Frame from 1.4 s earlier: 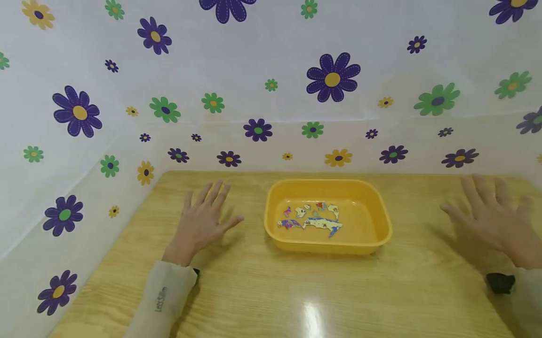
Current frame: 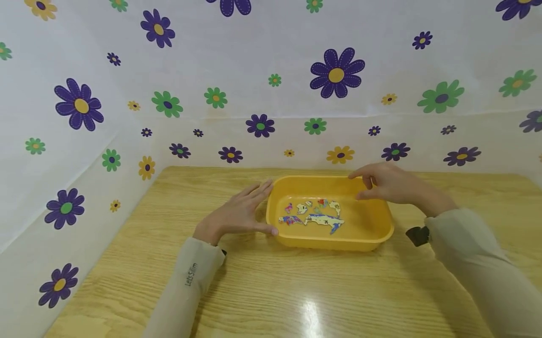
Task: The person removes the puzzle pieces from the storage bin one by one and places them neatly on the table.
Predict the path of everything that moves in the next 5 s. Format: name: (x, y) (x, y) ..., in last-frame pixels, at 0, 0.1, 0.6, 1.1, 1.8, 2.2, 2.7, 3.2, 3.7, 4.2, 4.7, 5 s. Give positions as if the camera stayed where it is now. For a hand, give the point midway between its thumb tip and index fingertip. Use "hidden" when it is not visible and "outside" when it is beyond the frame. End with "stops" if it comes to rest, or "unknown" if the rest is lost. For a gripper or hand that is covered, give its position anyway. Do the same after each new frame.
small cream puzzle piece: (335, 206) (335, 206) (335, 206) (335, 206) (339, 205) (341, 203) (341, 203) (346, 189) (368, 179) (392, 176) (401, 189) (399, 197)
right hand: (350, 188) (347, 190) (340, 199) (337, 205) (337, 208) (337, 208) (338, 208) (343, 194) (365, 185) (387, 182) (395, 194) (394, 201)

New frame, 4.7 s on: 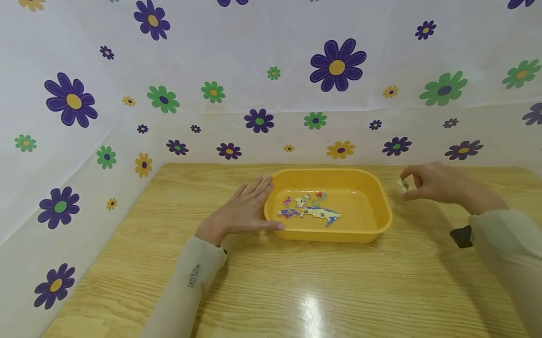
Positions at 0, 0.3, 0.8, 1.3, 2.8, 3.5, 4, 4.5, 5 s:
small cream puzzle piece: (402, 184) (401, 192) (396, 196) stops
right hand: (397, 190) (396, 196) (393, 198) (385, 181) (325, 190) (315, 200) (314, 214) stops

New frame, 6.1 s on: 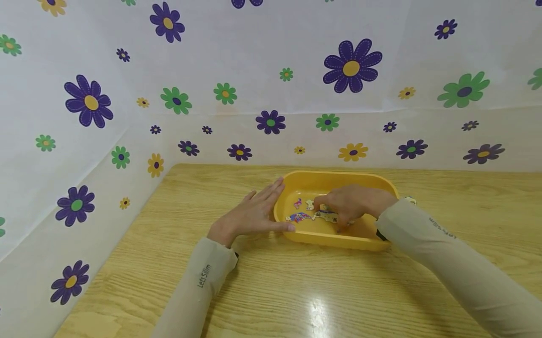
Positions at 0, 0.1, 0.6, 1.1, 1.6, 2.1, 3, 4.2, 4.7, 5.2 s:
large blue and cream puzzle piece: (329, 216) (329, 216) (328, 215) (331, 202) (340, 184) (357, 174) (405, 171) hidden hidden (435, 205)
right hand: (326, 221) (326, 220) (326, 218) (329, 204) (338, 188) (353, 178) (399, 177) unknown

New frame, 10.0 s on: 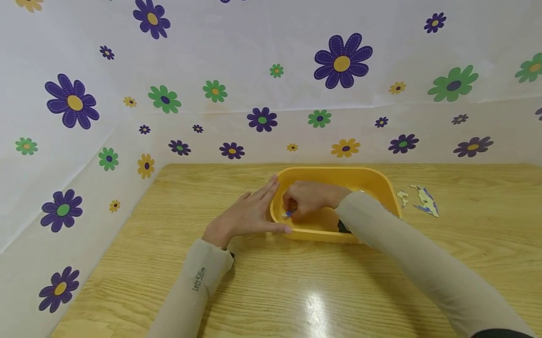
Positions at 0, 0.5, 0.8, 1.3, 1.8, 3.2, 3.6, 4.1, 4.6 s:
purple and blue puzzle piece: (290, 213) (293, 199) (297, 196) (308, 190) (322, 186) (368, 175) (385, 175) (407, 177) (421, 181)
right hand: (291, 214) (296, 200) (299, 197) (309, 192) (324, 187) (366, 180) (381, 180) (402, 182) (416, 186)

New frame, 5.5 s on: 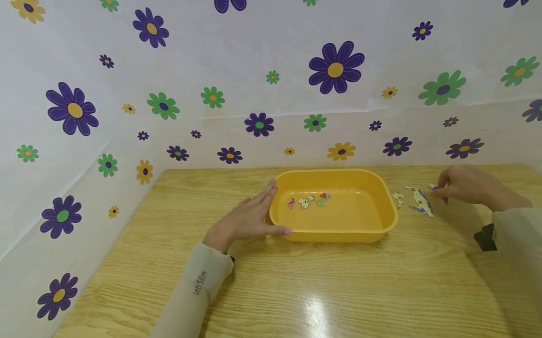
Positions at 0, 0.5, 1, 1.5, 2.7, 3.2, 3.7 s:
purple and blue puzzle piece: (437, 190) (437, 199) stops
right hand: (432, 195) (433, 201) (434, 184) (409, 173) (337, 172) (324, 185) (321, 197)

